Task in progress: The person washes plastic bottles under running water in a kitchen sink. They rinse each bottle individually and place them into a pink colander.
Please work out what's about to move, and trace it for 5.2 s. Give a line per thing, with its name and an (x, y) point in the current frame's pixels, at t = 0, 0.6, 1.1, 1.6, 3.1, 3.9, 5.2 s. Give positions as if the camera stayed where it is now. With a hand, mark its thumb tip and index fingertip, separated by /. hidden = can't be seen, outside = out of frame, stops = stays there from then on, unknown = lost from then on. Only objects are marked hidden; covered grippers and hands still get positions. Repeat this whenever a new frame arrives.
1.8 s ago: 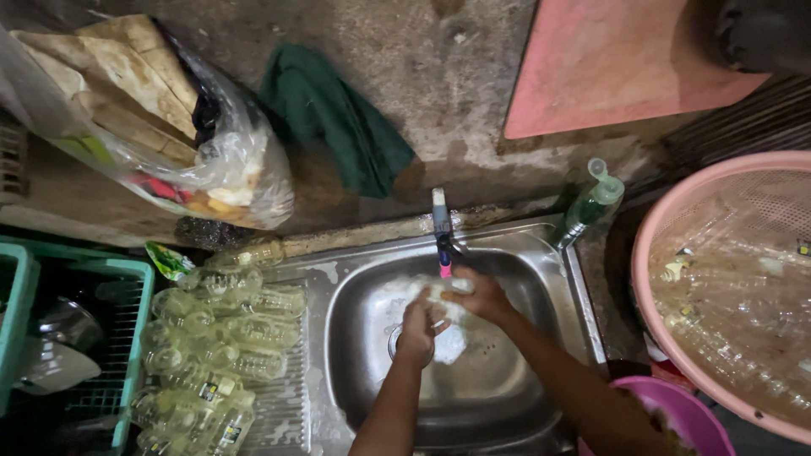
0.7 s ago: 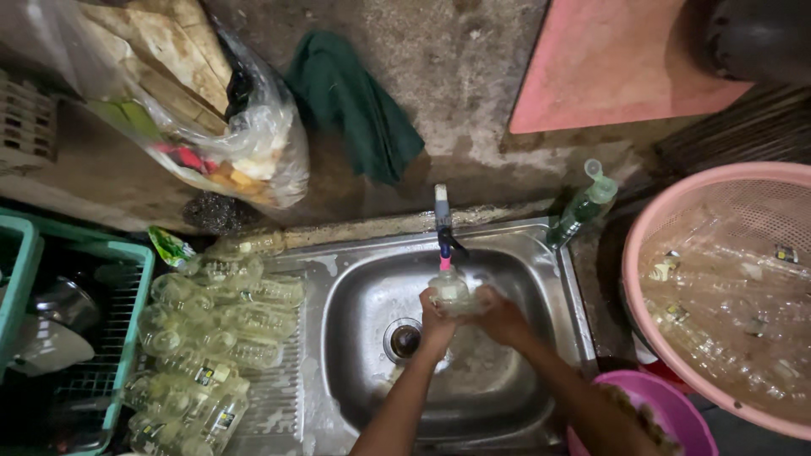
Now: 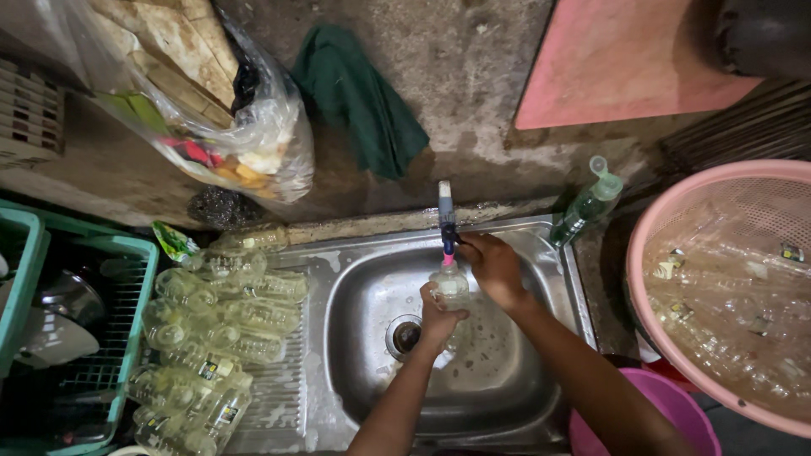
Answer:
clear plastic bottle: (450, 299) (449, 318) (428, 282) (414, 291) (419, 286) (415, 287) (481, 304)
black tap handle: (456, 238) (458, 208) stops
left hand: (468, 314)/(439, 284) (462, 337)/(443, 294) (413, 308)/(386, 270) (375, 291)/(400, 290) (393, 289)/(369, 267) (429, 301)/(379, 266) (468, 299)/(435, 266)
right hand: (461, 246)/(460, 235) (442, 297)/(442, 271) (485, 249)/(474, 250) (451, 270)/(455, 253) (482, 263)/(478, 272) (451, 295)/(446, 295) (481, 336)/(514, 286)

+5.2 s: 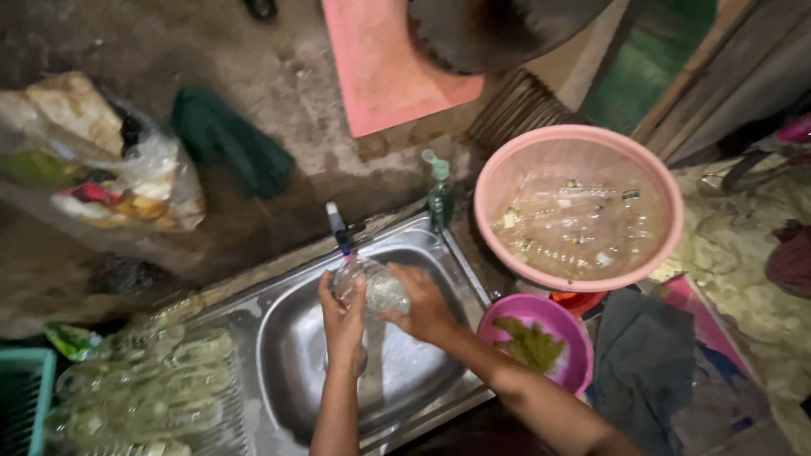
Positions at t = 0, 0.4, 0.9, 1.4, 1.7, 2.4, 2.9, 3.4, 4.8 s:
clear plastic bottle: (374, 288) (488, 249) (537, 241) hidden hidden hidden hidden hidden hidden
clear plastic bottle with label: hidden hidden hidden hidden hidden outside outside outside (202, 451)
clear plastic bottle with label: outside outside outside outside outside outside outside (216, 442) hidden
left hand: (359, 283)/(331, 272) (451, 279)/(429, 259) (543, 266)/(527, 239) (476, 265)/(469, 250) (371, 311)/(368, 305) outside outside outside/(218, 455) outside
right hand: (384, 315)/(393, 263) (504, 222)/(502, 223) (556, 217)/(544, 223) (483, 241)/(487, 226) (381, 298)/(374, 293) (232, 433)/(225, 431) (239, 450)/(235, 450) (255, 416)/(252, 403) (242, 449)/(234, 436)

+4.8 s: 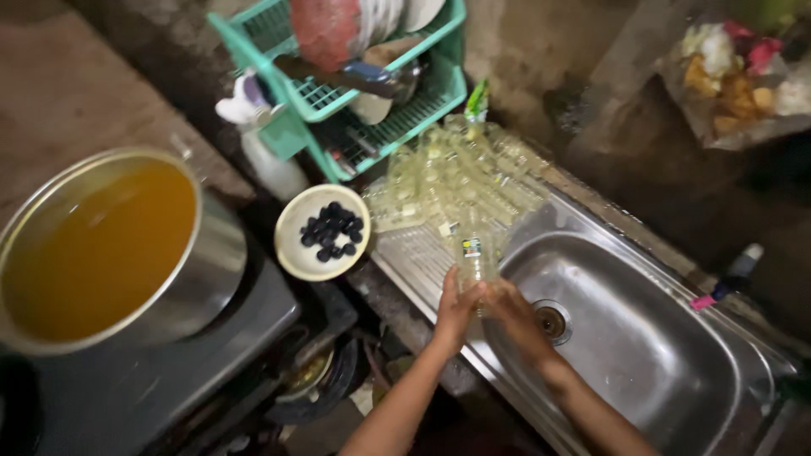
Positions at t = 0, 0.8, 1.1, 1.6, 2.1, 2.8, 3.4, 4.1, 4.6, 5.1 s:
clear plastic bottle with label: (474, 262) (571, 296) (627, 332) (640, 357) (614, 321) (626, 344) (649, 356) (627, 376) (643, 364) (642, 362)
black tap handle: (740, 286) (740, 286) (740, 286) (740, 286) (743, 331) (710, 338) (710, 338) (717, 340) (732, 332) (730, 332)
left hand: (480, 285)/(462, 263) (555, 321)/(547, 297) (636, 367)/(601, 331) (646, 345)/(649, 360) (636, 320)/(632, 327) (635, 320)/(643, 337) (638, 332)/(645, 351) (642, 382)/(625, 352) (651, 385)/(637, 340) (656, 385)/(645, 341)
right hand: (493, 298)/(491, 282) (587, 334)/(591, 316) (635, 371)/(639, 357) (682, 384)/(678, 375) (739, 345)/(767, 333) (700, 369)/(703, 359) (655, 375)/(685, 370) (705, 365)/(714, 360) (724, 343)/(720, 335) (720, 347)/(728, 335)

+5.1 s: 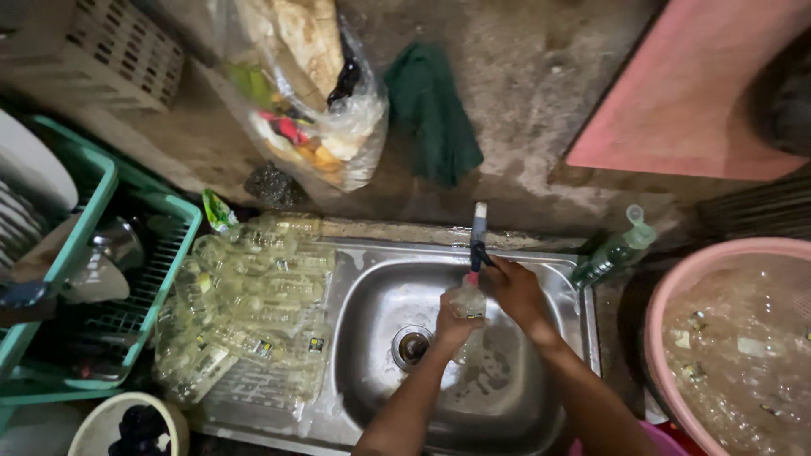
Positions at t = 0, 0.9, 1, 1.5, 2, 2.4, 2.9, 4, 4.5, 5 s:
clear plastic bottle with label: (466, 314) (460, 308) (457, 307) (431, 309) (431, 308) (426, 309) (432, 317) (441, 313) (451, 308) (457, 318)
black tap handle: (485, 258) (488, 241) (488, 241) (488, 241) (488, 241) (488, 241) (488, 241) (488, 241) (488, 241) (495, 246)
left hand: (487, 322)/(462, 290) (420, 318)/(425, 307) (413, 319)/(414, 297) (380, 303)/(383, 295) (395, 321)/(385, 292) (371, 299)/(374, 286) (392, 326)/(389, 297) (446, 346)/(427, 293) (430, 315)/(419, 310) (464, 344)/(462, 334)
right hand: (489, 273)/(490, 258) (503, 280)/(502, 277) (505, 276)/(502, 276) (480, 295)/(474, 286) (490, 286)/(481, 287) (482, 297)/(475, 294) (489, 288)/(482, 282) (467, 313)/(455, 313) (501, 297)/(494, 298) (497, 261)/(507, 238)

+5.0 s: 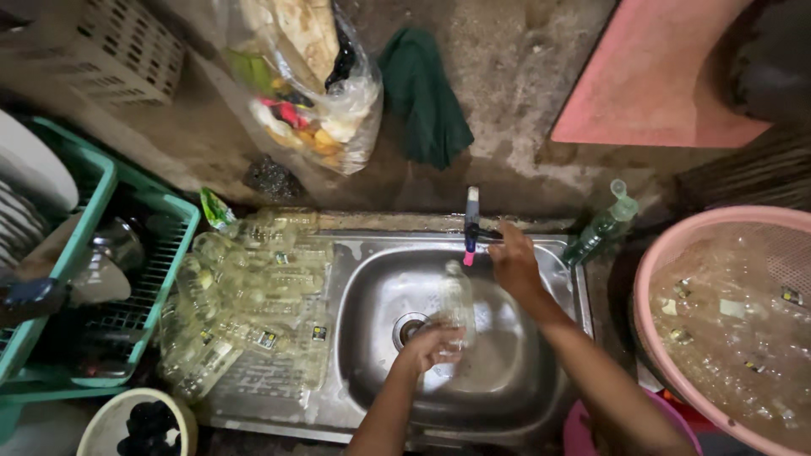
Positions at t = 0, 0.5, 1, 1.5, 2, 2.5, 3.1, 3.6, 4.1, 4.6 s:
clear plastic bottle with label: (455, 308) (453, 283) (461, 286) (474, 295) (467, 310) (465, 313) (467, 311) (466, 308) (455, 310) (436, 291)
black tap handle: (488, 233) (483, 249) (478, 255) (478, 255) (482, 249) (482, 247) (482, 246) (482, 246) (489, 232) (483, 229)
left hand: (463, 331)/(461, 323) (460, 282)/(472, 293) (445, 276)/(466, 288) (457, 273)/(475, 282) (481, 316)/(474, 302) (478, 319)/(457, 294) (479, 314)/(459, 287) (479, 313)/(459, 287) (464, 323)/(453, 286) (392, 296)/(409, 281)
right hand: (491, 248)/(499, 225) (494, 263)/(493, 254) (459, 289)/(468, 268) (470, 320)/(488, 299) (491, 255)/(491, 249) (488, 253)/(486, 242) (489, 251)/(487, 241) (488, 251)/(487, 241) (488, 249)/(499, 245) (459, 263)/(461, 250)

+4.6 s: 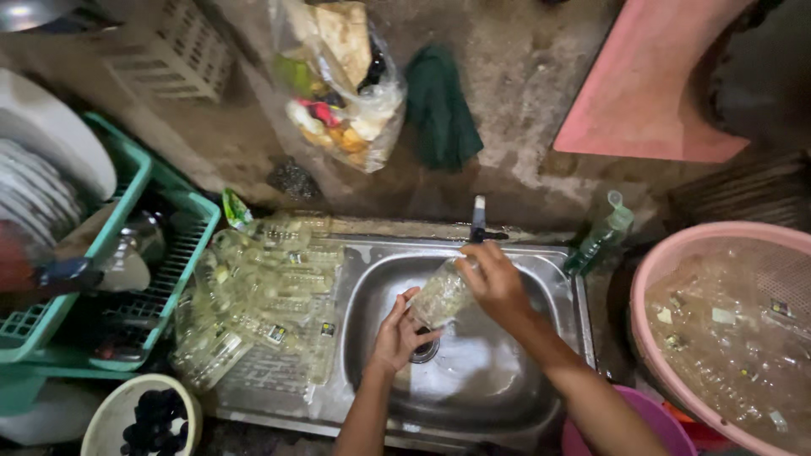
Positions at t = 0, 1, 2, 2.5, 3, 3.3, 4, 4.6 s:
clear plastic bottle with label: (441, 295) (432, 314) (432, 303) (422, 283) (425, 287) (428, 288) (432, 287) (456, 290)
left hand: (400, 299)/(416, 287) (408, 300)/(442, 301) (406, 298)/(437, 293) (385, 275)/(375, 267) (424, 282)/(397, 256) (431, 284)/(398, 256) (456, 294)/(412, 257) (477, 316)/(438, 260)
right hand: (464, 267)/(466, 255) (432, 299)/(427, 271) (437, 287)/(431, 264) (485, 263)/(470, 261) (472, 291)/(460, 285) (466, 298)/(454, 288) (454, 309)/(449, 299) (468, 312)/(456, 312)

